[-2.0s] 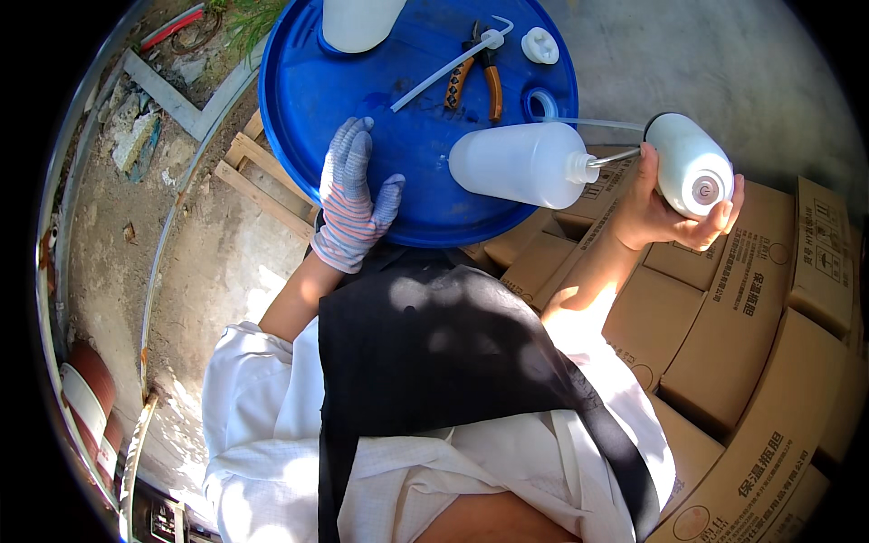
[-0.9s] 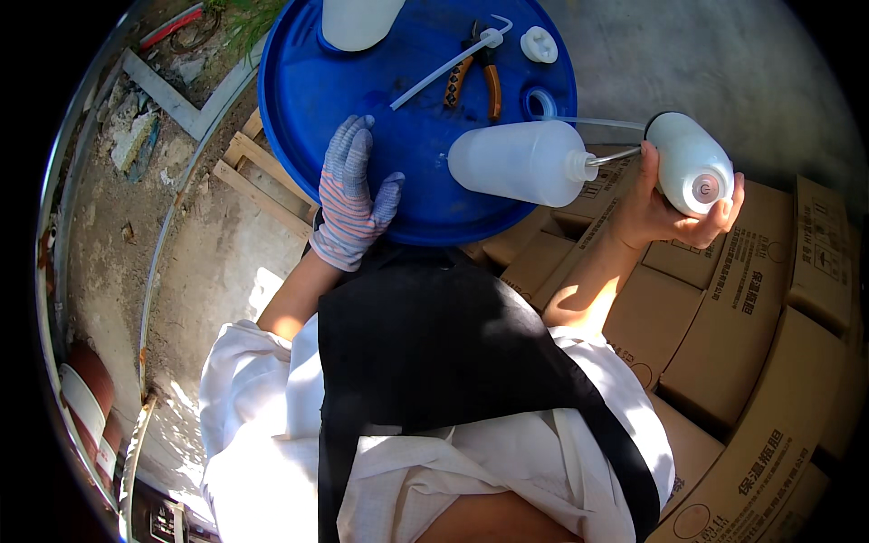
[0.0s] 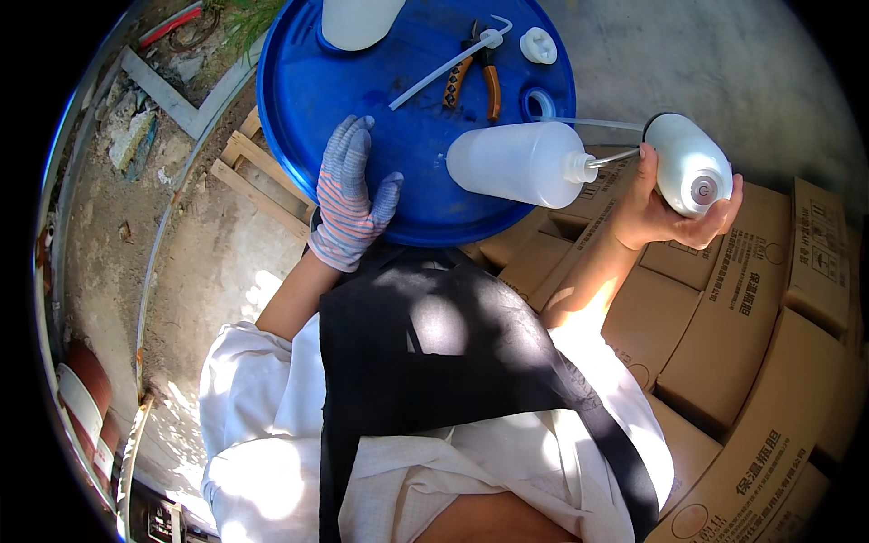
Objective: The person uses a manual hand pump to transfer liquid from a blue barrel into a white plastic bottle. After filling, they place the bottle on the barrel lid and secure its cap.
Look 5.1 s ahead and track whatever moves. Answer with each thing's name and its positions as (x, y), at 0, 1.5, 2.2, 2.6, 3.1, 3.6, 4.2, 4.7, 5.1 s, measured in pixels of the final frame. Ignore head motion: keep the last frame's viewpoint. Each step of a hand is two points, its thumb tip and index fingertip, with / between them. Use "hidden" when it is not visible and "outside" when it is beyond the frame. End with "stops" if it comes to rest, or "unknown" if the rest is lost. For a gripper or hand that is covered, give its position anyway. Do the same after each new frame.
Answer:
left hand: (390, 172)/(369, 124) (392, 171)/(372, 125) (395, 172)/(375, 127) (396, 173)/(372, 128) (390, 181)/(379, 186) (391, 183)/(382, 199) stops

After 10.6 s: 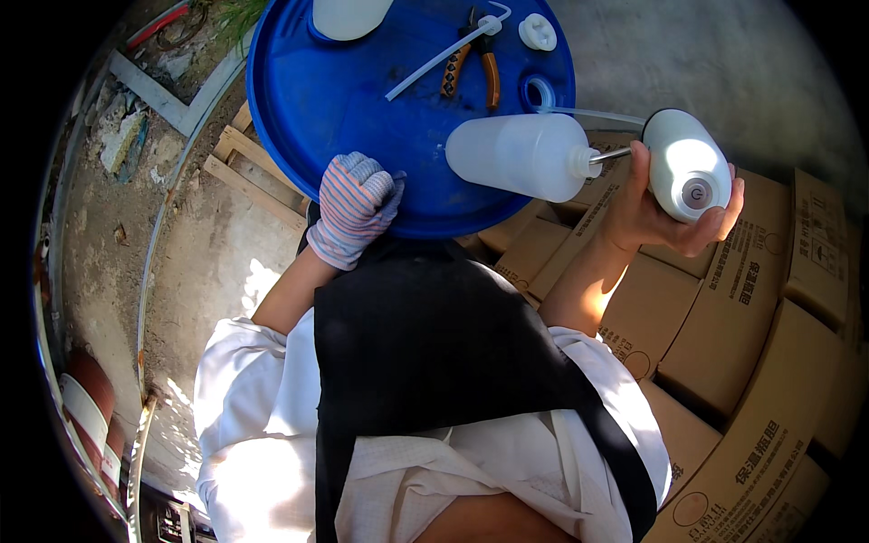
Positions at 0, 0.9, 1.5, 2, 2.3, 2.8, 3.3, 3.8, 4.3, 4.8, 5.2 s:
right hand: (630, 135)/(719, 209) (626, 133)/(713, 207) (625, 135)/(717, 213) (617, 144)/(709, 226) (622, 145)/(705, 232) (625, 142)/(718, 234) (630, 143)/(727, 227) (631, 146)/(725, 235) (631, 149)/(724, 231) stops

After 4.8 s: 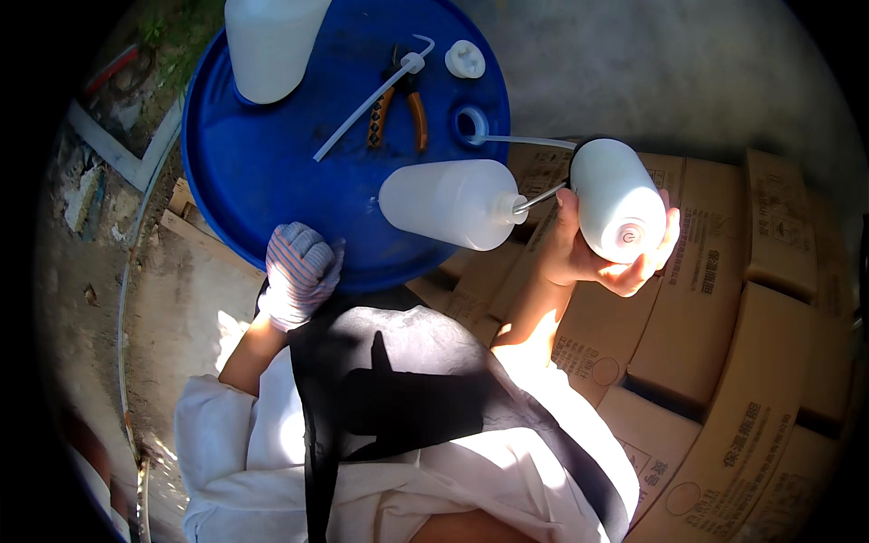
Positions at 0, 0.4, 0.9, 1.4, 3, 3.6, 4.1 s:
white pump dispenser with metal spout and hose: (618, 198) (618, 199) (616, 198) (619, 200) (620, 180) stops
right hand: (553, 181)/(654, 257) (549, 182)/(657, 254) (555, 179)/(656, 251) (558, 177)/(657, 253) (557, 167)/(649, 208) stops

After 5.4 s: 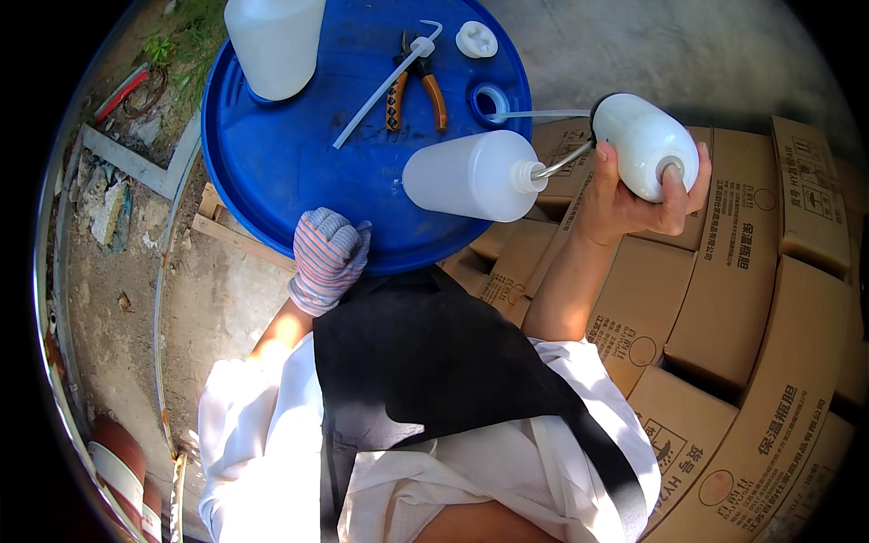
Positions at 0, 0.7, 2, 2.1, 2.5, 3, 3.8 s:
white pump dispenser with metal spout and hose: (645, 147) (647, 146) (689, 158) (696, 158) (706, 167) (702, 171) (656, 137)
left hand: (364, 228)/(355, 245) (364, 227)/(354, 246) (361, 225)/(352, 248) (360, 226)/(351, 248) (360, 224)/(351, 247) (454, 226)/(436, 133) (482, 212)/(456, 117)
right hand: (585, 138)/(669, 169) (587, 139)/(675, 172) (622, 142)/(714, 204) (627, 143)/(722, 206) (634, 146)/(724, 229) (627, 145)/(716, 218) (586, 124)/(659, 163)

